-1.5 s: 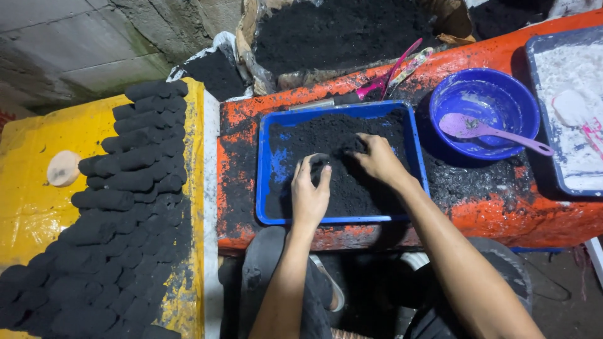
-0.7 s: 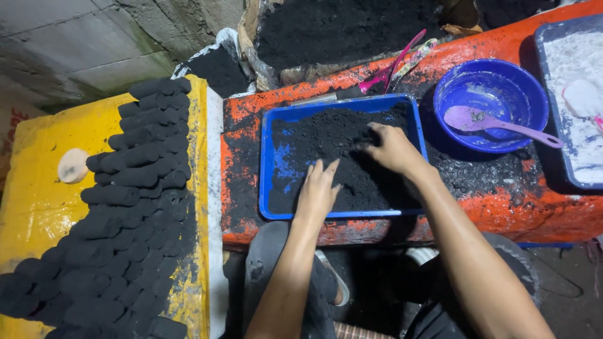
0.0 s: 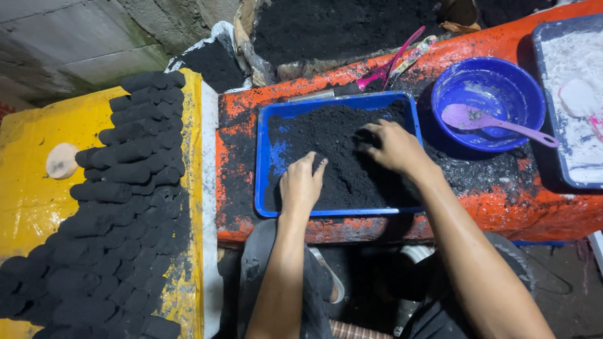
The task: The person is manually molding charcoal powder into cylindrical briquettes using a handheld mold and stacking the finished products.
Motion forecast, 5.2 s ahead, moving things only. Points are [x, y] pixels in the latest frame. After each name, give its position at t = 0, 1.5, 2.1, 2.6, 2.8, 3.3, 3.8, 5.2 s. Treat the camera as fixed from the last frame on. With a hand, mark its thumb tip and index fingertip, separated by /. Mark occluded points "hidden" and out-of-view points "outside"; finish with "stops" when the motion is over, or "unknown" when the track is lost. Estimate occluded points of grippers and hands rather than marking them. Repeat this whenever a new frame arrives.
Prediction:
left hand: [323, 160]/[316, 155] [317, 158]/[305, 152] [337, 183]/[329, 155] [338, 183]/[334, 162] [337, 180]/[333, 165] [338, 183]/[334, 172] [334, 177]/[330, 171] [342, 182]/[340, 157]
right hand: [367, 151]/[363, 126] [352, 142]/[348, 127] [371, 166]/[362, 144] [384, 165]/[384, 154] [376, 163]/[377, 152] [383, 140]/[385, 121] [384, 138]/[386, 118] [370, 144]/[365, 123]

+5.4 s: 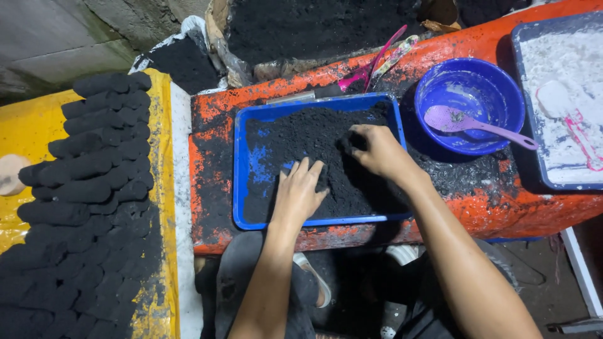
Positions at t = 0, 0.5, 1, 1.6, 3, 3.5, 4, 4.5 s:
left hand: [326, 192]/[321, 163] [331, 196]/[330, 185] [337, 194]/[326, 173] [299, 202]/[276, 171] [274, 164]/[268, 162] [293, 174]/[290, 161] [324, 160]/[317, 162] [306, 162]/[299, 155]
right hand: [349, 154]/[344, 129] [353, 152]/[351, 127] [348, 155]/[345, 132] [333, 199]/[314, 160] [328, 175]/[326, 163] [332, 161]/[330, 140] [347, 141]/[348, 123] [326, 172]/[316, 138]

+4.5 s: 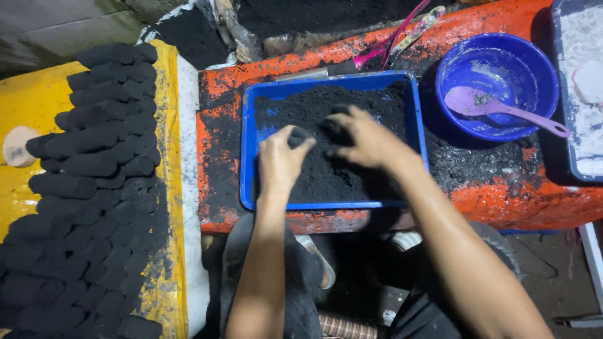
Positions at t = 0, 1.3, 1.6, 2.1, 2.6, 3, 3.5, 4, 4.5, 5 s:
black charcoal powder mixture: [328, 141] [333, 143] [337, 143] [339, 142] [330, 144] [335, 137] [335, 147] [336, 147] [339, 150] [340, 151]
left hand: [313, 142]/[306, 135] [324, 128]/[318, 120] [326, 123]/[323, 125] [320, 126]/[320, 149] [310, 108]/[278, 104] [335, 125]/[327, 100] [332, 119]/[324, 108] [322, 125]/[320, 112] [324, 119]/[315, 115] [326, 131]/[319, 128]
right hand: [333, 154]/[325, 117] [348, 125]/[346, 103] [348, 132]/[346, 105] [353, 126]/[357, 131] [339, 116]/[367, 92] [330, 104]/[340, 89] [340, 105]/[341, 101] [344, 115]/[342, 108] [385, 161]/[387, 145] [375, 150]/[375, 139]

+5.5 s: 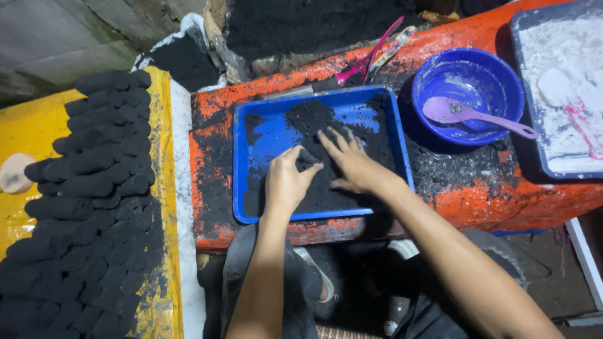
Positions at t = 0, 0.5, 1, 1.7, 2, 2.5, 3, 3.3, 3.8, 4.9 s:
left hand: [320, 164]/[311, 164] [316, 146]/[314, 159] [313, 148]/[306, 157] [339, 145]/[324, 130] [317, 130]/[309, 124] [316, 149]/[310, 143] [302, 147]/[293, 151] [295, 158]/[286, 148] [309, 184]/[278, 166] [303, 191]/[296, 174]
right hand: [333, 185]/[319, 133] [345, 142]/[344, 136] [354, 141]/[352, 130] [331, 154]/[333, 124] [342, 137]/[339, 129] [355, 141]/[355, 128] [365, 149]/[364, 140] [363, 152]/[363, 151] [360, 192]/[349, 136] [357, 193]/[358, 183]

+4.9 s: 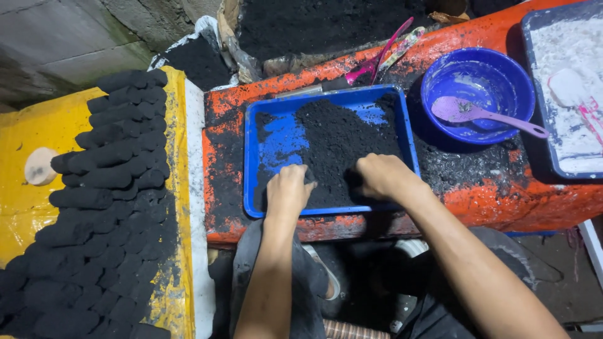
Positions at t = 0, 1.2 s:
left hand: [312, 187]/[306, 171] [313, 157]/[299, 174]
right hand: [365, 189]/[366, 180] [353, 182]/[335, 161]

